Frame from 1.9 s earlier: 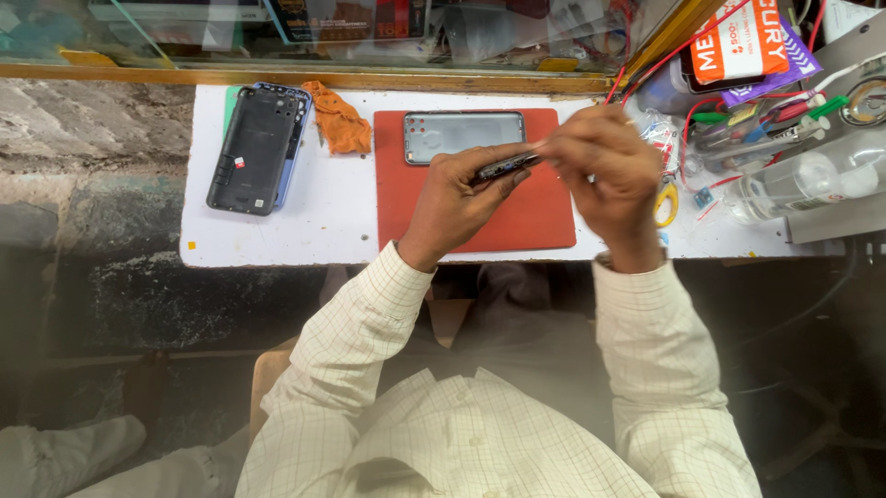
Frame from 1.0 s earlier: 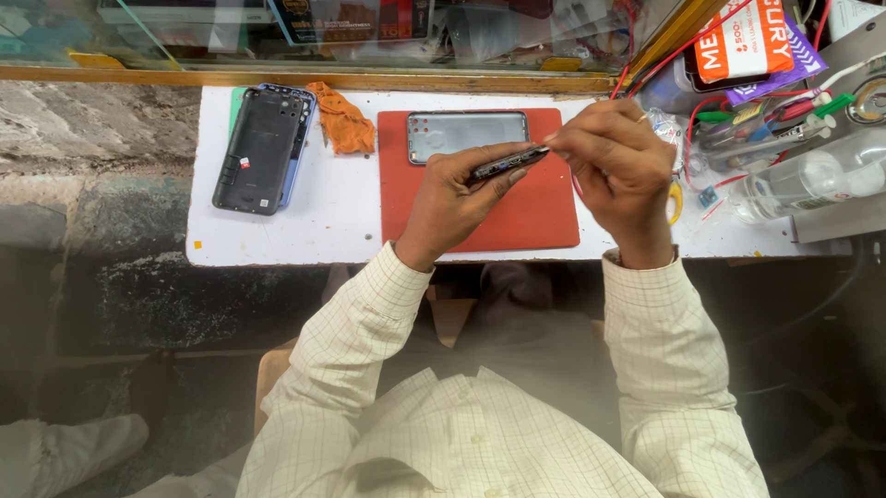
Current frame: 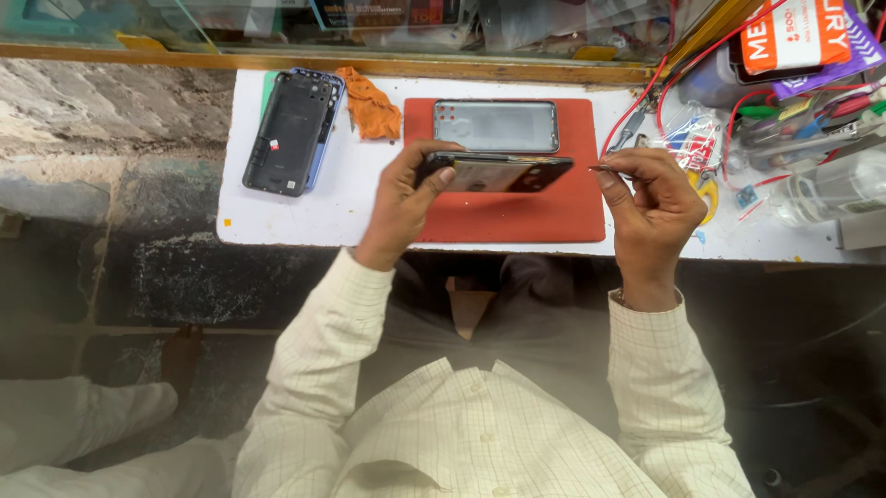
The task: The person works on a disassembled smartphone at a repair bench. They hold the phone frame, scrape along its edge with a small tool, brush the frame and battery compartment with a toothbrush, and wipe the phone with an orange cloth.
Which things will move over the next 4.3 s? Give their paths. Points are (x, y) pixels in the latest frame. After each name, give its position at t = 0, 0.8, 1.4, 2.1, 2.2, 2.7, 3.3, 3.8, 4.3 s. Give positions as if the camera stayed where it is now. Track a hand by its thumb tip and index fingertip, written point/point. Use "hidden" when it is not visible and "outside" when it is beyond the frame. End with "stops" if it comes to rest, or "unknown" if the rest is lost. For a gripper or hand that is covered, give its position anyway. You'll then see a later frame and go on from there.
black disassembled smartphone: (496, 173) (570, 182) (487, 188) (503, 188) (509, 186) (506, 188) (487, 188) (492, 190) (511, 170)
small metal scraping blade: (598, 169) (459, 165) (478, 165) (553, 161) (570, 159) (559, 162) (484, 164) (492, 169) (532, 168)
left hand: (456, 171)/(460, 153) (470, 183)/(474, 167) (469, 187)/(473, 170) (466, 185)/(470, 167) (465, 187)/(469, 168) (464, 187)/(468, 168) (468, 187)/(474, 169) (471, 189)/(475, 171) (476, 199)/(474, 176)
right hand: (599, 175)/(613, 163) (473, 168)/(460, 153) (498, 167)/(486, 155) (571, 163)/(561, 152) (586, 164)/(577, 152) (574, 164)/(568, 155) (500, 169)/(490, 156) (514, 172)/(500, 162) (535, 179)/(542, 161)

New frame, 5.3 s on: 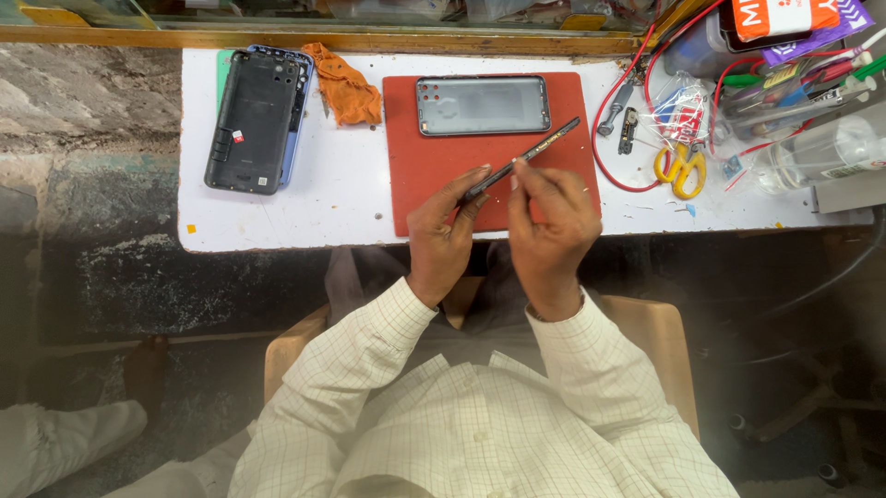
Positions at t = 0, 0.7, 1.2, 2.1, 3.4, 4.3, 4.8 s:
small metal scraping blade: (516, 163) (540, 154) (514, 162) (537, 147) (571, 128) (575, 115) (578, 114)
right hand: (519, 179)/(520, 158) (546, 167)/(551, 145) (517, 175)/(520, 154) (540, 159)/(545, 140) (575, 135)/(581, 119) (579, 119)/(584, 105) (579, 120)/(585, 104)

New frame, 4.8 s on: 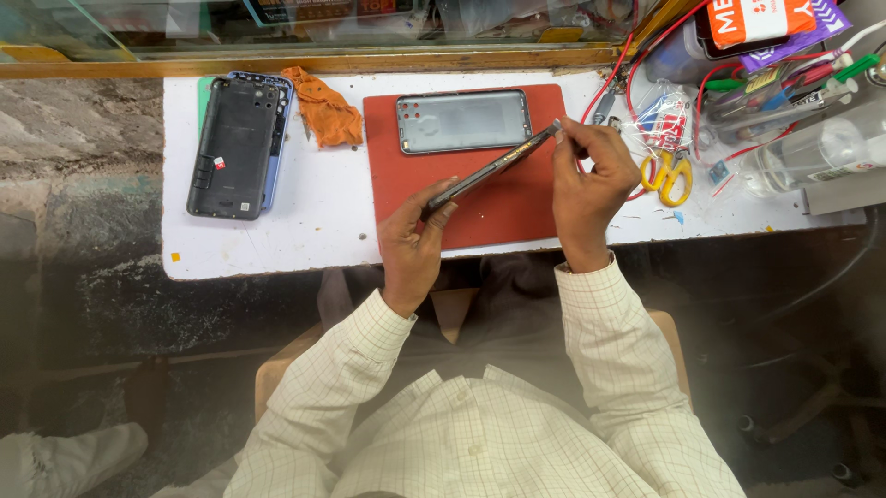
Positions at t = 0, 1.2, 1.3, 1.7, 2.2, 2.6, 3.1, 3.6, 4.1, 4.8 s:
black disassembled smartphone: (493, 167) (680, 371) (664, 379) (506, 174) (528, 150) (512, 172) (525, 155) (544, 166) stops
small metal scraping blade: (558, 127) (621, 149) (628, 156) hidden hidden hidden (604, 147) (570, 159) (566, 164) (538, 201)
left hand: (452, 207)/(450, 182) (557, 455)/(586, 434) (514, 461)/(540, 441) (420, 200)/(415, 174) (457, 184)/(453, 160) (513, 201)/(505, 142) (524, 175)/(522, 138) (544, 181)/(541, 148) (548, 183)/(547, 150) (538, 188)/(539, 147)
right hand: (560, 133)/(564, 117) (630, 158)/(632, 142) (631, 164)/(632, 148) (614, 170)/(583, 154) (587, 163)/(591, 129) (520, 185)/(523, 154) (606, 149)/(617, 126) (572, 170)/(586, 151) (569, 177)/(583, 157) (548, 208)/(557, 189)

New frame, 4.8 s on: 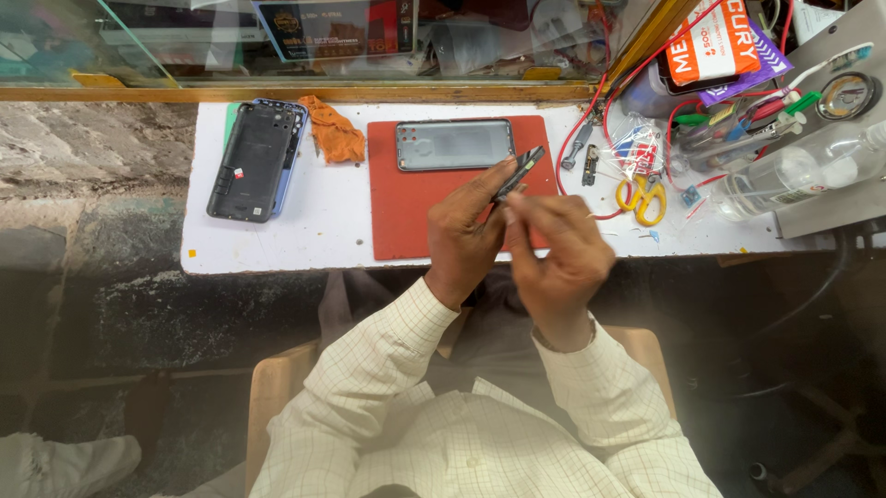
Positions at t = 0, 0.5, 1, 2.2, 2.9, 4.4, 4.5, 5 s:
small metal scraping blade: (505, 203) (528, 170) (547, 167) (546, 154) (525, 171) (493, 199) stops
right hand: (516, 211)/(521, 192) (532, 184)/(540, 168) (550, 178)/(561, 163) (551, 158)/(558, 149) (532, 183)/(539, 167) (505, 207)/(508, 190) stops

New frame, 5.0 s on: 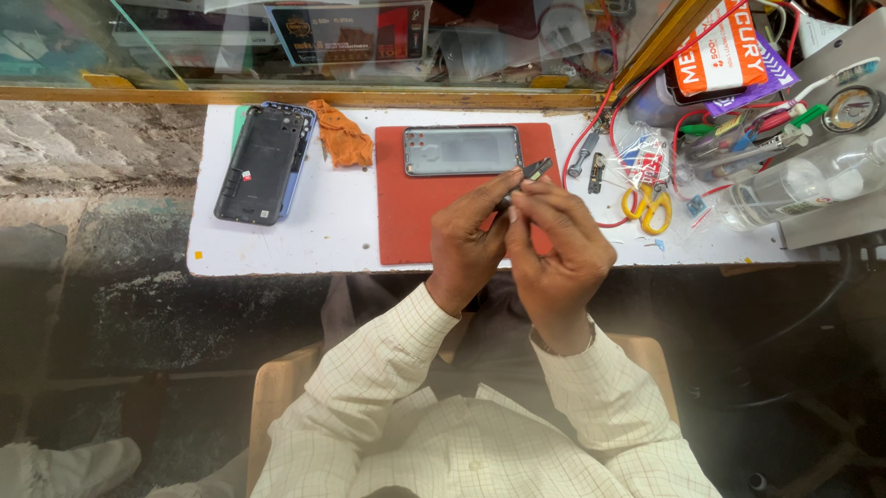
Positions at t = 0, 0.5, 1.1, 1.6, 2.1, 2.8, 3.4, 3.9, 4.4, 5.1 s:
black disassembled smartphone: (527, 180) (519, 188) (479, 180) (454, 183) (482, 200) (460, 203) (474, 206) (468, 209) (477, 201) (478, 198)
small metal scraping blade: (508, 201) (531, 178) (533, 166) (483, 175) (496, 191) (477, 195) (489, 217) (473, 207) (421, 216) (440, 208)
left hand: (513, 204)/(516, 170) (517, 202)/(515, 172) (480, 189)/(475, 165) (469, 185)/(461, 160) (485, 208)/(489, 176) (457, 215)/(458, 189) (437, 225)/(437, 205) stops
right hand: (517, 210)/(521, 193) (538, 189)/(542, 173) (543, 176)/(551, 160) (491, 181)/(494, 166) (501, 199)/(505, 180) (484, 203)/(492, 187) (495, 226)/(502, 213) (471, 217)/(480, 202) (428, 225)/(427, 209) (444, 217)/(443, 202)

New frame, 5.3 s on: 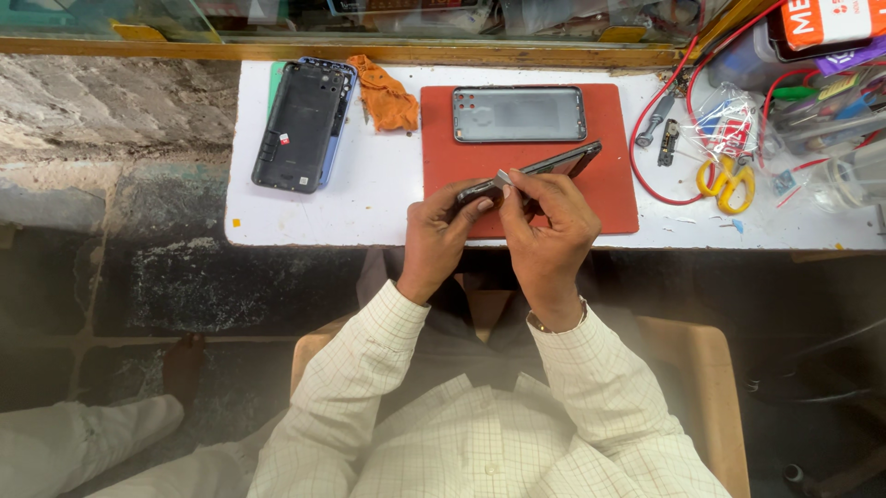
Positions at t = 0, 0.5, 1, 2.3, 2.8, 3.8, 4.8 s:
black disassembled smartphone: (534, 170) (529, 171) (527, 171) (517, 181) (521, 178) (508, 189) (501, 190)
small metal scraping blade: (504, 177) (517, 175) (512, 180) (568, 150) (588, 142) (532, 172) (521, 177)
right hand: (509, 187)/(513, 170) (519, 184)/(522, 170) (516, 183)/(518, 172) (574, 158)/(579, 143) (600, 149)/(601, 137) (547, 174)/(540, 169) (537, 175)/(530, 172)

